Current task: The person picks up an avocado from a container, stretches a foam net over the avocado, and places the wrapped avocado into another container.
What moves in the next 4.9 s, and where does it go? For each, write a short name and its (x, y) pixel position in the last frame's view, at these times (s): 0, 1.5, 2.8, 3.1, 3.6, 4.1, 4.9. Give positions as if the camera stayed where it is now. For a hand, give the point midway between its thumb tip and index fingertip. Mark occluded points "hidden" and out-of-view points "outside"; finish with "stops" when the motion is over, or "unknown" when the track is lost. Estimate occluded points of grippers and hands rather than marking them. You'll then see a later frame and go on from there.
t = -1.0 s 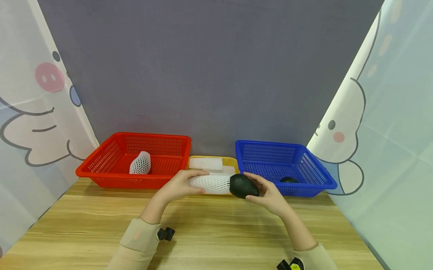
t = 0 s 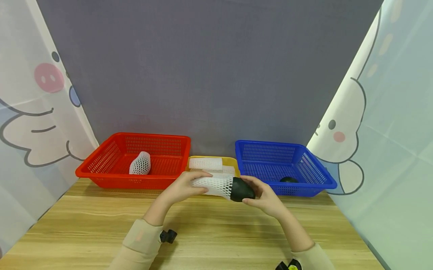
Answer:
dark green avocado: (240, 190) (235, 192) (233, 187) (232, 186) (231, 186) (230, 186) (226, 189)
left hand: (209, 187) (217, 192) (216, 187) (216, 187) (216, 187) (217, 187) (220, 189)

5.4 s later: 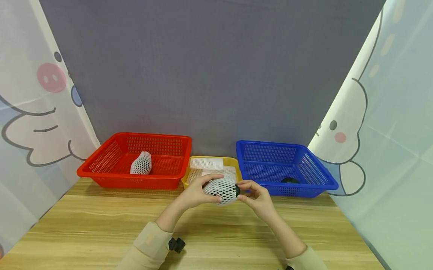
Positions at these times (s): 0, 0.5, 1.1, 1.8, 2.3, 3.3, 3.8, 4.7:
left hand: (222, 191) (223, 191) (225, 193) (225, 193) (226, 194) (225, 195) (226, 199) (217, 184)

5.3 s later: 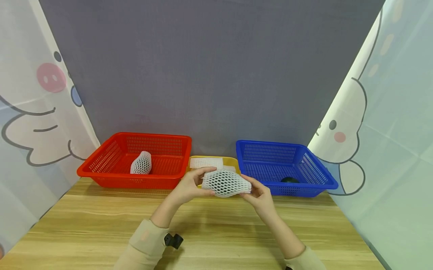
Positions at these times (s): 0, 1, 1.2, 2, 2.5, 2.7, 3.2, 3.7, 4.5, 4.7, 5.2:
dark green avocado: (225, 184) (225, 184) (225, 185) (223, 189) (221, 186) (218, 183) (206, 171) (195, 162) (179, 154) (175, 153) (171, 154)
white foam net sleeve: (226, 184) (226, 184) (226, 185) (224, 189) (222, 186) (219, 182) (208, 171) (197, 162) (180, 153) (176, 152) (172, 153)
left hand: (215, 184) (214, 185) (216, 186) (222, 193) (220, 190) (217, 186) (205, 174) (192, 165) (175, 157) (171, 157) (165, 158)
right hand: (241, 188) (240, 188) (240, 189) (238, 191) (240, 189) (242, 187) (247, 184) (249, 183) (247, 187) stops

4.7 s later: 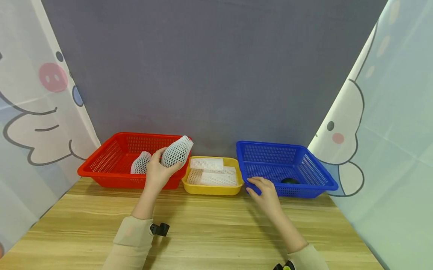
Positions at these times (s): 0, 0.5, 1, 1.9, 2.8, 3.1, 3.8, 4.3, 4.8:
dark green avocado: (175, 153) (171, 154) (171, 153) (170, 155) (168, 162) stops
white foam net sleeve: (177, 152) (172, 153) (173, 152) (171, 154) (168, 161) stops
left hand: (171, 157) (166, 158) (166, 157) (163, 159) (159, 161) (162, 164) (164, 167) stops

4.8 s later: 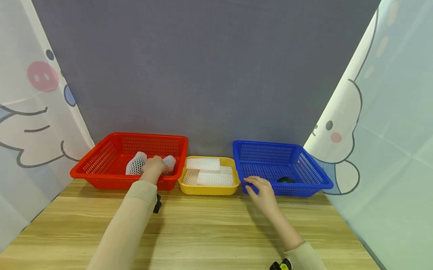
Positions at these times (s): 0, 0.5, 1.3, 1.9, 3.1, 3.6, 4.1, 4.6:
left hand: (161, 169) (160, 164) (167, 161) (175, 175) stops
right hand: (246, 187) (246, 186) (253, 180) (266, 174) (282, 167) (283, 168) (283, 171) (284, 176)

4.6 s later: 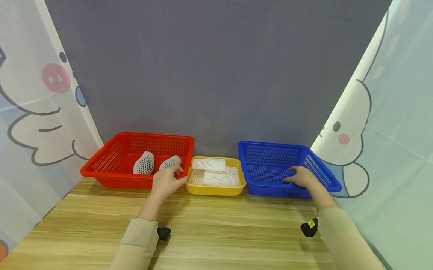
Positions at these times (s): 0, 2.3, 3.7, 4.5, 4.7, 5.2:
dark green avocado: (292, 182) hidden (290, 173) (289, 169) (289, 169) (290, 166)

